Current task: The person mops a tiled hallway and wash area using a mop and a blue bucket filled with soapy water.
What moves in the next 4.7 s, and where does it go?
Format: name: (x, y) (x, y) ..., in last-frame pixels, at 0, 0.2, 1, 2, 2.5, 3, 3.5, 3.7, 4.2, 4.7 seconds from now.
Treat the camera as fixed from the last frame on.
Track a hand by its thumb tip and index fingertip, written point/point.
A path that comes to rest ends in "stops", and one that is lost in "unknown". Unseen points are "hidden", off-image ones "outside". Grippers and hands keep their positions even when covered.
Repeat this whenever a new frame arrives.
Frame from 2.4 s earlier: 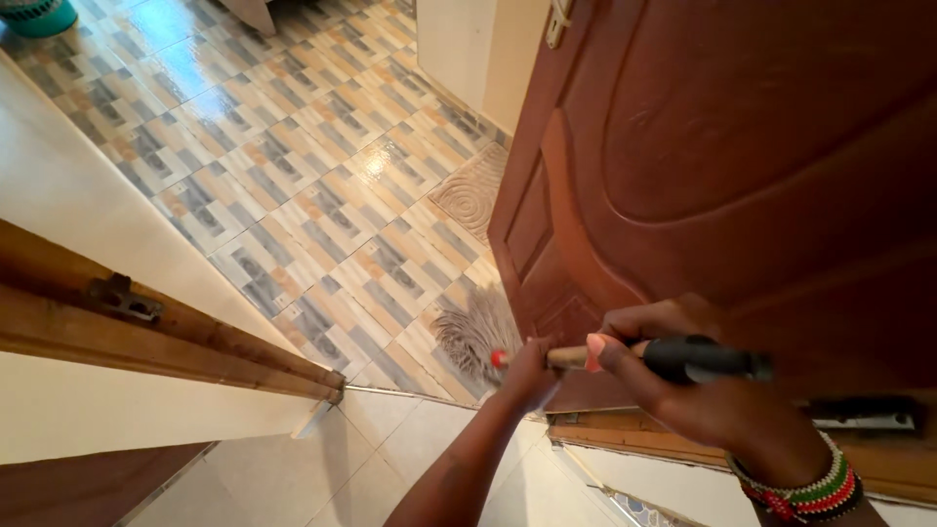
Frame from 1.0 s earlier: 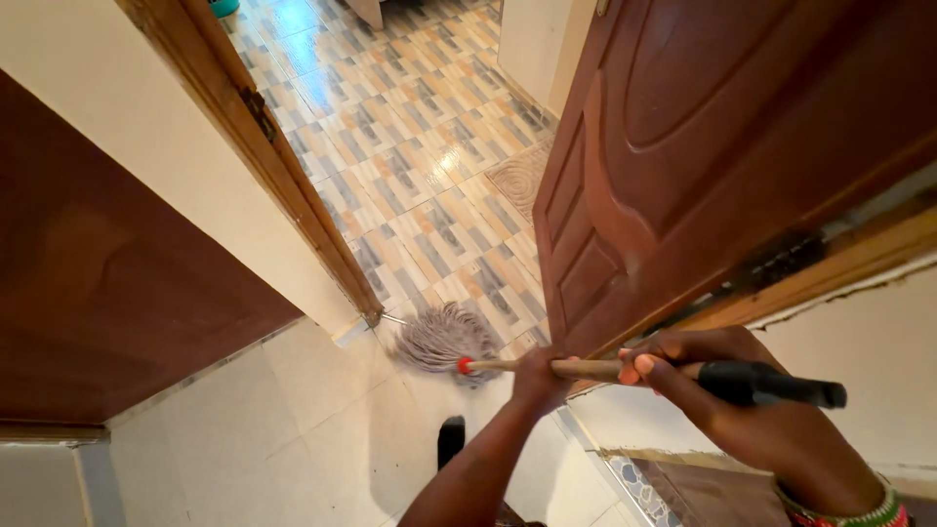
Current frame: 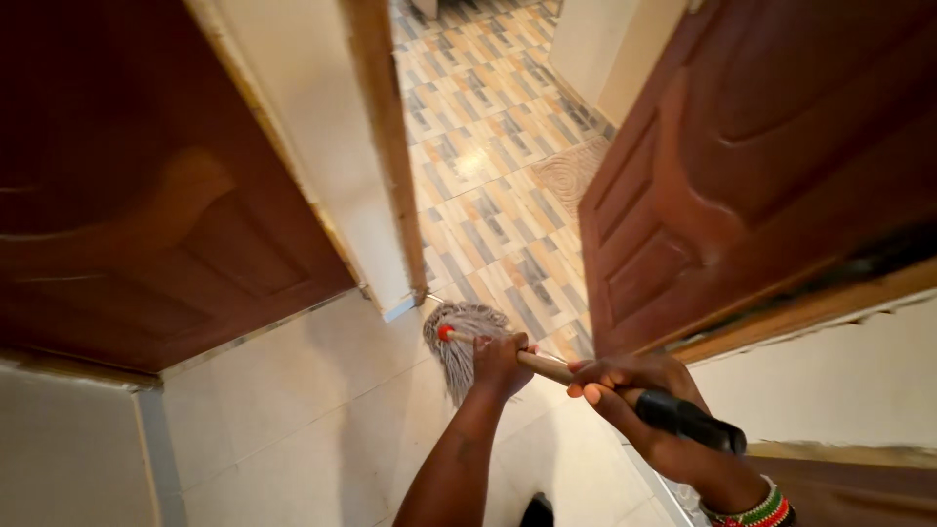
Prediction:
string mop with wooden handle: (542, 365) (508, 369) (347, 397) (250, 497) (241, 505) (288, 429) (358, 403) (355, 410) (313, 481) (364, 486)
left hand: (536, 345)/(526, 354) (508, 347)/(496, 360) (356, 378)/(349, 387) (284, 481)/(263, 490) (298, 465)/(276, 478) (343, 387)/(321, 379) (396, 387)/(384, 386) (381, 405)/(367, 397) (322, 473)/(311, 469) (390, 473)/(375, 475)
right hand: (583, 391)/(577, 391) (557, 394)/(544, 379) (380, 419)/(370, 420) (232, 429)/(265, 427) (110, 490)/(174, 483) outside/(234, 517) (313, 400)/(331, 414) (343, 370)/(357, 374) (326, 481)/(349, 491) (331, 479)/(369, 490)

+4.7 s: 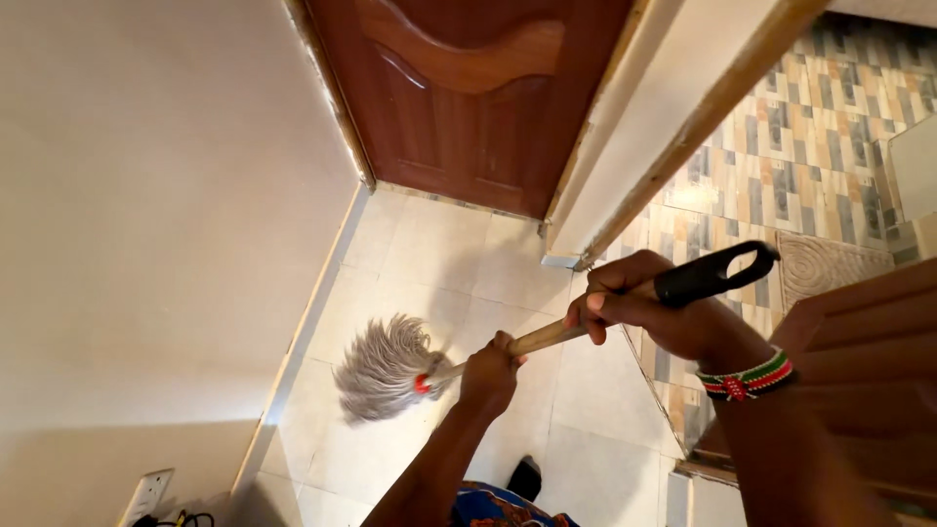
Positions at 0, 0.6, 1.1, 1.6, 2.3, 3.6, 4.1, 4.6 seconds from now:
string mop with wooden handle: (534, 340) (660, 379) (652, 463) (500, 462) outside outside outside outside
left hand: (523, 356)/(509, 348) (660, 406)/(654, 394) (622, 459)/(621, 444) (476, 449)/(476, 430) outside outside outside outside
right hand: (587, 299)/(597, 330) (683, 405)/(702, 418) (729, 468)/(731, 506) (551, 494)/(545, 500) outside outside outside outside

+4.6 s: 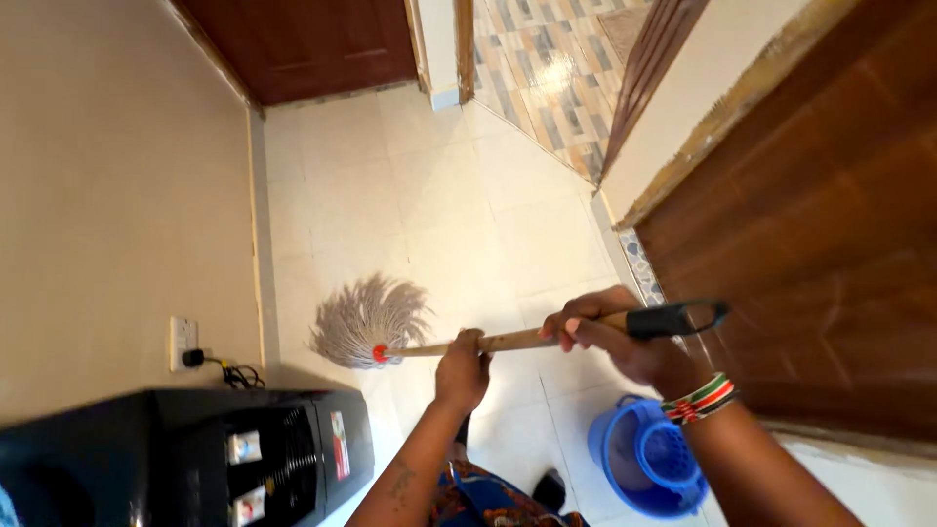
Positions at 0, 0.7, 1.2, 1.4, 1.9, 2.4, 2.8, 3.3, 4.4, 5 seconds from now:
string mop with wooden handle: (505, 341) (664, 373) outside outside outside outside outside outside outside outside
left hand: (488, 353)/(481, 337) (665, 374)/(656, 359) (711, 513)/(687, 476) outside/(653, 492) outside outside outside unknown
right hand: (564, 327)/(553, 340) (717, 420)/(741, 437) outside outside outside outside outside outside outside outside

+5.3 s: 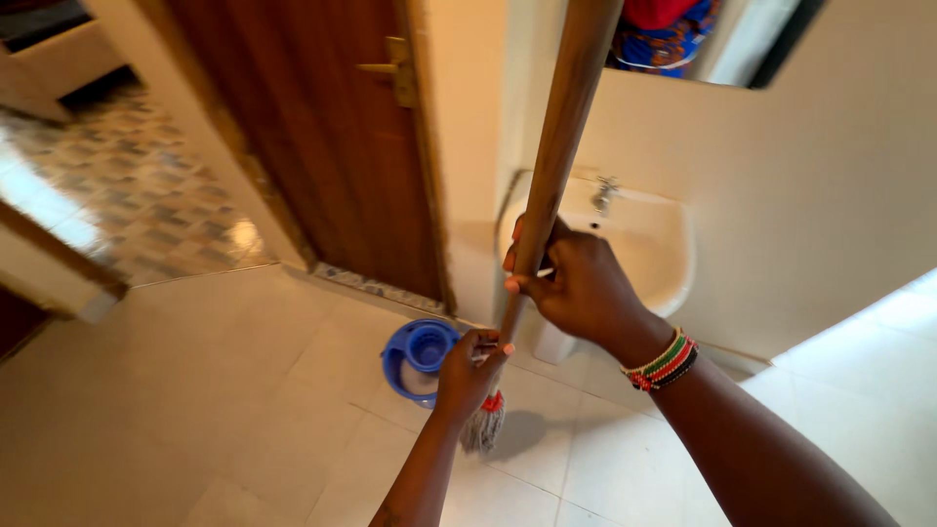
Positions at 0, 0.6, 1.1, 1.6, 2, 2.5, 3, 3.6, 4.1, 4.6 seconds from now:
string mop with wooden handle: (520, 285) (418, 255) (412, 278) (410, 270) (457, 307) (506, 336) (531, 343) (753, 396) (822, 398) (816, 356)
blue mop bucket with wringer: (423, 360) (423, 360) (423, 360) (423, 360) (423, 360) (431, 310) (452, 333) (632, 369) (718, 370) (742, 376)
left hand: (511, 345)/(499, 337) (404, 315)/(403, 311) (423, 302)/(422, 298) (434, 311)/(431, 307) (474, 345)/(465, 324) (513, 356)/(500, 349) (544, 364)/(529, 353) (744, 424)/(730, 400) (737, 412)/(727, 393) (737, 379)/(725, 371)
right hand: (508, 282)/(515, 239) (413, 233)/(420, 198) (401, 229)/(412, 240) (432, 184)/(457, 211) (429, 294)/(451, 313) (513, 310)/(525, 333) (535, 324)/(566, 346) (797, 365)/(845, 404) (850, 355)/(851, 399) (855, 309)/(851, 342)

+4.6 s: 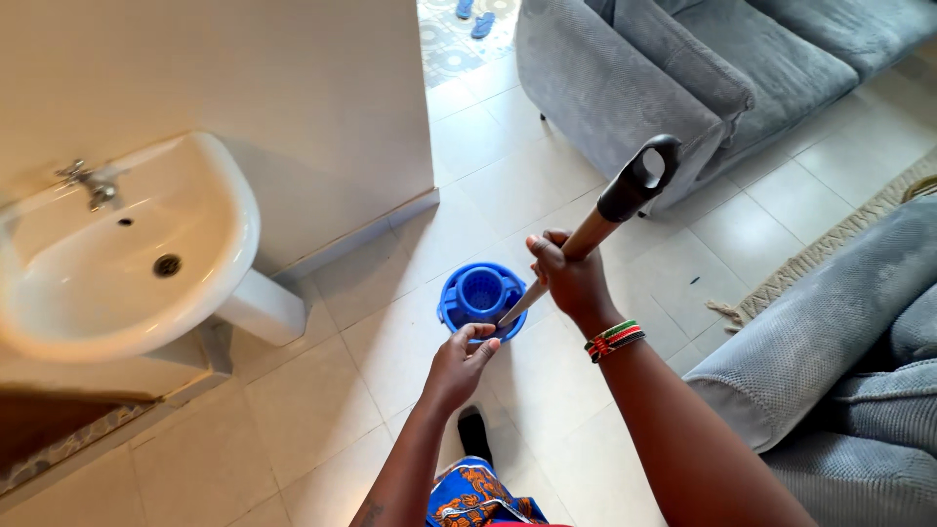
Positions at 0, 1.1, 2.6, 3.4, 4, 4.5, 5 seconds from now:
string mop with wooden handle: (527, 299) (599, 191) (571, 233) (549, 216) (606, 170) (600, 183) (592, 188)
left hand: (497, 341)/(490, 331) (514, 257)/(509, 258) (529, 276)/(521, 277) (555, 242)/(553, 264) (603, 185)/(603, 192) (612, 198)/(576, 184) (598, 212)/(579, 213)
right hand: (530, 236)/(543, 268) (591, 135)/(614, 158) (554, 238)/(557, 247) (555, 146)/(544, 119) (622, 135)/(615, 95) (607, 154)/(613, 119) (602, 150)/(608, 113)

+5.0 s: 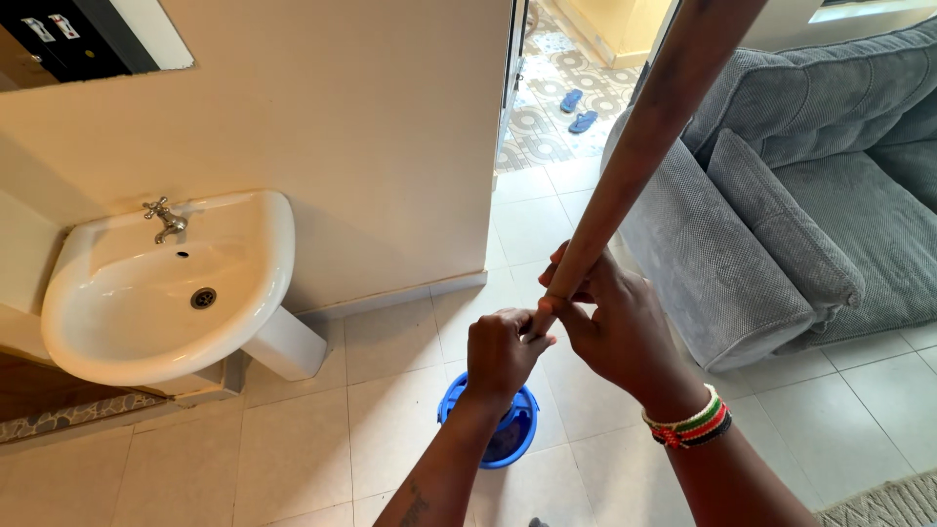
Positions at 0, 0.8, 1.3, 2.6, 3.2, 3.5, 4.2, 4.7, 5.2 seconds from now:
string mop with wooden handle: (542, 322) (545, 333) (529, 334) (574, 334) (536, 316) (532, 315) (543, 312) (562, 306) (578, 304)
left hand: (554, 340)/(535, 335) (539, 359)/(535, 350) (525, 347)/(535, 348) (577, 336)/(567, 345) (540, 323)/(533, 339) (540, 325)/(531, 333) (549, 321)/(544, 338) (564, 320)/(559, 340) (574, 312)/(565, 333)
right hand: (546, 296)/(557, 261) (568, 309)/(574, 259) (514, 340)/(540, 299) (597, 245)/(613, 292) (536, 236)/(566, 269) (522, 237)/(554, 267) (519, 233)/(550, 257) (550, 228)/(579, 245) (630, 229)/(599, 252)

